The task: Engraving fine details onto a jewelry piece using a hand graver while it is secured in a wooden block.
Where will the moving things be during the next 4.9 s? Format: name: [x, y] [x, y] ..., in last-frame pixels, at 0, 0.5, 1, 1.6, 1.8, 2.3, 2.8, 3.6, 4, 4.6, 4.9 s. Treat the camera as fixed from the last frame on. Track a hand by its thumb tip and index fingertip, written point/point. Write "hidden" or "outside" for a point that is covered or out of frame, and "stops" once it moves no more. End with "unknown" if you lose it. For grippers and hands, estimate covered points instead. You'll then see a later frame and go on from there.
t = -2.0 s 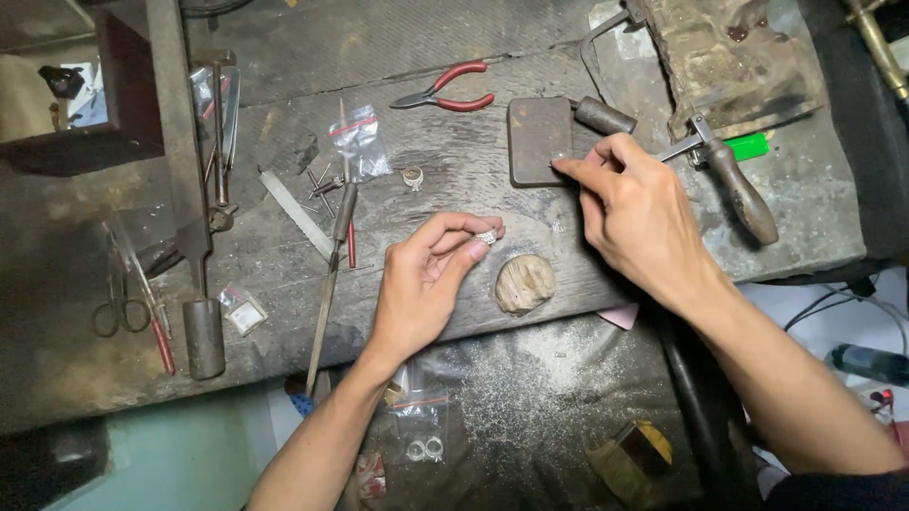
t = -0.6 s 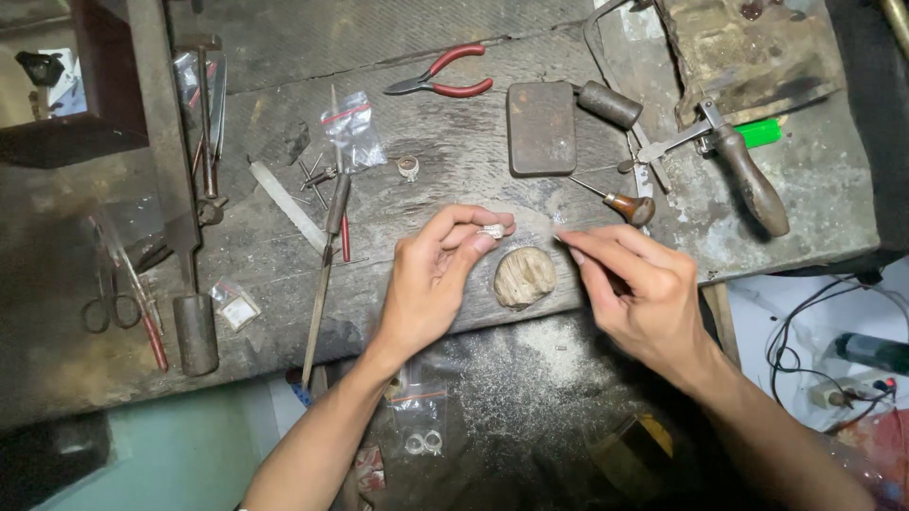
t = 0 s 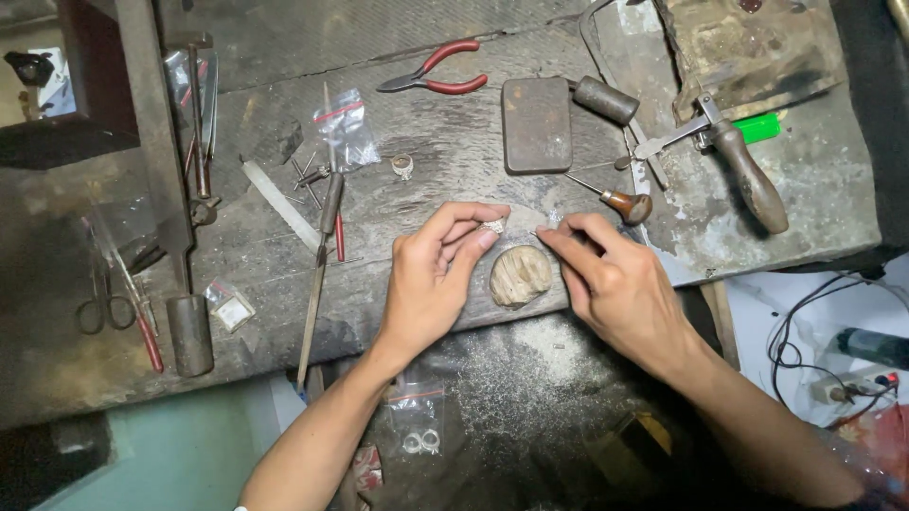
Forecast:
silver ring: [494, 226] [528, 245] [528, 248] [528, 248] [528, 248] [528, 249] [526, 249] [535, 254] [529, 254] stops
graver with round wooden handle: [615, 200] [615, 200] [615, 200] [615, 200] [615, 200] [615, 200] [613, 200] [595, 295] [593, 295] [591, 288] [581, 283]
left hand: [490, 232]/[499, 215] [525, 252]/[532, 237] [520, 252]/[536, 239] [520, 253]/[531, 239] [521, 252]/[531, 241] [520, 254]/[535, 240] [525, 258]/[532, 247] [528, 258]/[536, 251] [523, 261]/[532, 248] stops
right hand: [561, 250]/[543, 242] [576, 255]/[558, 250] [563, 264]/[541, 256] [561, 261]/[540, 259] [561, 264]/[540, 262] [609, 256]/[592, 255] [615, 211]/[593, 177] [566, 275]/[545, 260] [559, 273]/[541, 269] [557, 269]/[539, 265] [555, 272]/[542, 275]

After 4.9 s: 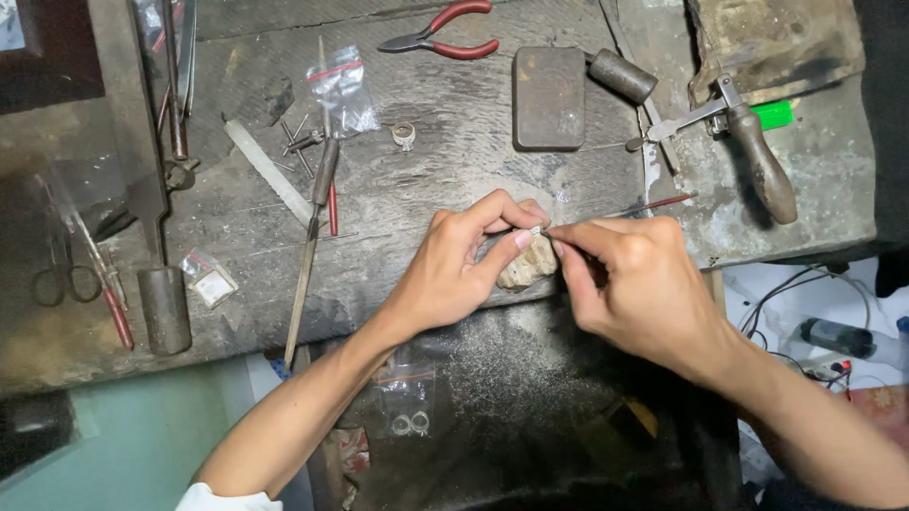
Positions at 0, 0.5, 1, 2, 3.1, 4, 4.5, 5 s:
graver with round wooden handle: [589, 261] [589, 248] [590, 247] [584, 240] [601, 243] [597, 247] [586, 248] [576, 258]
right hand: [563, 250]/[549, 252] [563, 239]/[577, 258] [567, 238]/[556, 244] [560, 233]/[582, 254] [574, 240]/[551, 226] [561, 240]/[542, 239] [560, 240]/[570, 251] [561, 245]/[589, 264]

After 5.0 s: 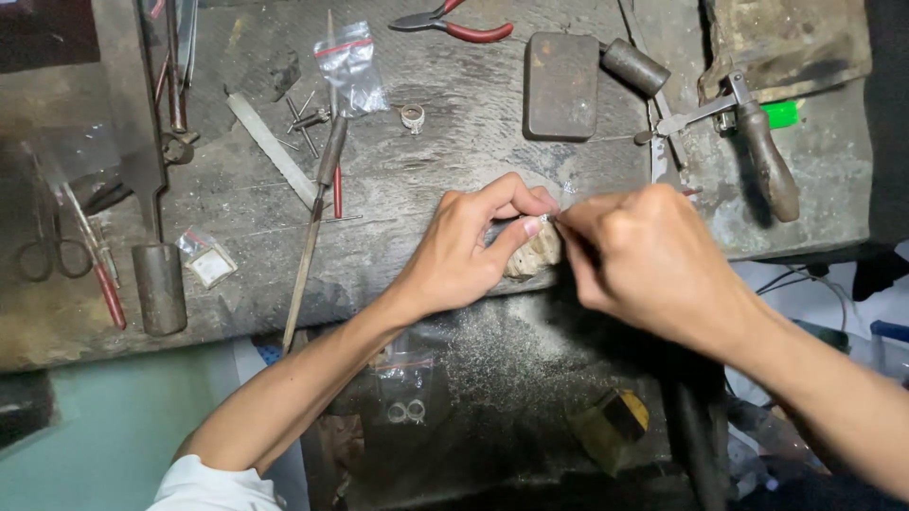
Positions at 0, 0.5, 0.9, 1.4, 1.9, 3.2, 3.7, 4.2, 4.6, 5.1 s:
graver with round wooden handle: [587, 248] [579, 249] [598, 226] [594, 229] [581, 234] [607, 235] [630, 259] [614, 257] [611, 253] [596, 247]
right hand: [572, 235]/[600, 255] [574, 243]/[601, 255] [573, 218]/[596, 243] [575, 225]/[571, 226] [577, 229]/[584, 244] [579, 228]/[574, 215] [596, 262]/[594, 223] [578, 240]/[561, 216] [579, 237]/[556, 215] [577, 240]/[575, 237]

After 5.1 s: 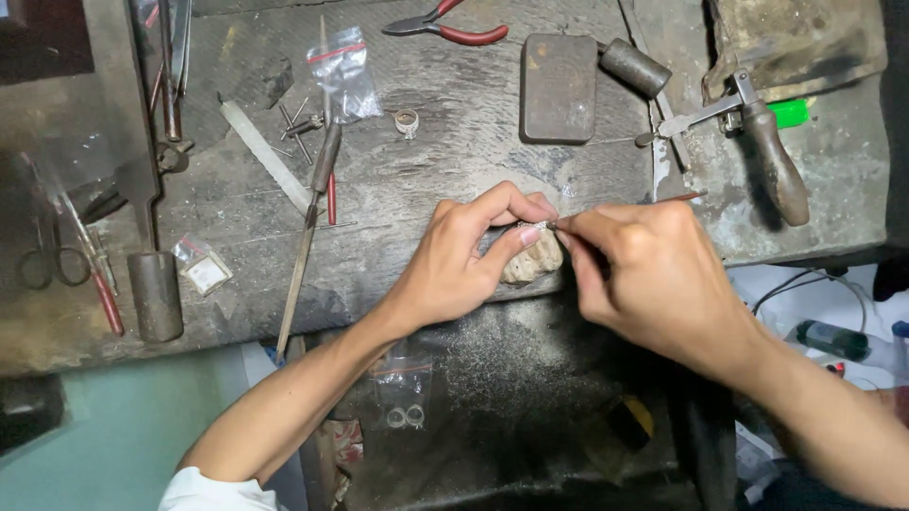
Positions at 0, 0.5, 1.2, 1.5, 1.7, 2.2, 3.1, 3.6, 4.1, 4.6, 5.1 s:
graver with round wooden handle: [594, 254] [592, 250] [589, 252] [593, 258] [602, 280] [611, 271] [590, 268] [588, 268] [597, 248] [602, 244] [602, 276]
right hand: [574, 247]/[571, 244] [567, 241]/[583, 254] [569, 239]/[587, 257] [577, 251]/[578, 252] [575, 263]/[551, 234] [573, 249]/[556, 230] [573, 258]/[562, 242] [573, 252]/[578, 261] [573, 240]/[593, 264] [576, 240]/[598, 262] [577, 252]/[549, 224]

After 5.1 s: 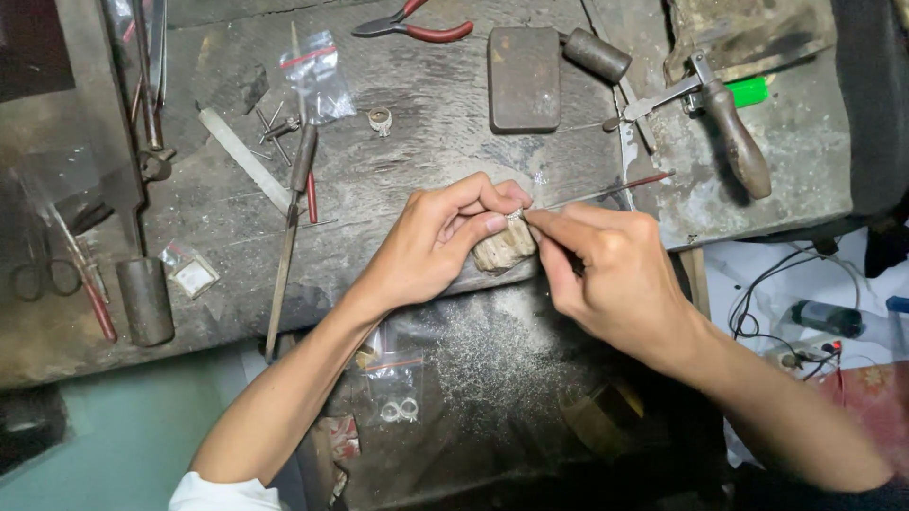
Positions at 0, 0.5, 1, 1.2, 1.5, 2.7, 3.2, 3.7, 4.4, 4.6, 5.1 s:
graver with round wooden handle: [570, 257] [574, 261] [555, 250] [553, 248] [561, 233] [545, 229] [546, 233] [562, 240] [557, 233] [561, 236] [575, 245]
right hand: [546, 235]/[517, 211] [537, 230]/[524, 217] [544, 241]/[546, 247] [542, 242]/[550, 249] [542, 227]/[558, 243] [569, 237]/[561, 225] [564, 230]/[557, 225] [542, 229]/[553, 244] [570, 219]/[574, 263] [574, 250]/[565, 234] [546, 231]/[521, 213]

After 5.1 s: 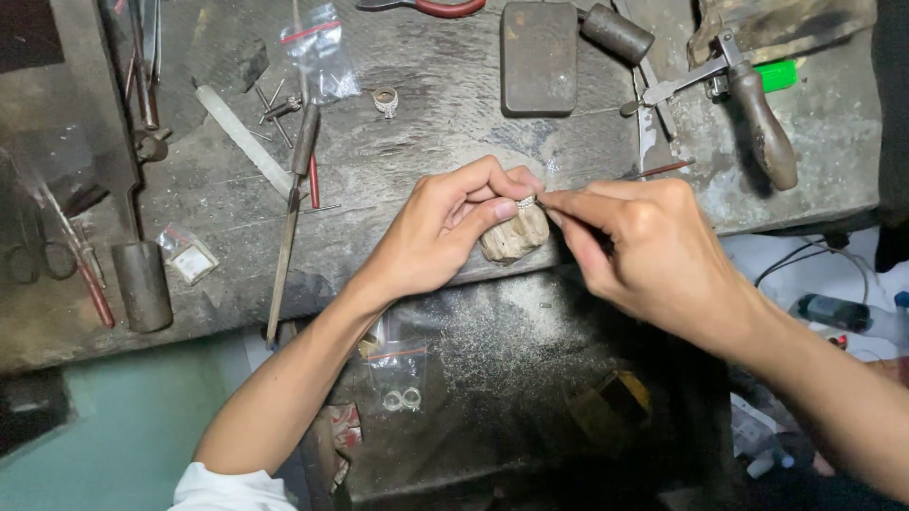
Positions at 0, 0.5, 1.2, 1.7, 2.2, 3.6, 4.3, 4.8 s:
graver with round wooden handle: [594, 234] [595, 233] [566, 233] [564, 240] [592, 235] [573, 229] [586, 234] [584, 232]
right hand: [563, 219]/[537, 200] [557, 218]/[530, 196] [561, 222]/[579, 234] [562, 227]/[574, 237] [555, 213]/[527, 199] [549, 216]/[565, 230] [554, 219]/[528, 197] [551, 218]/[526, 200]

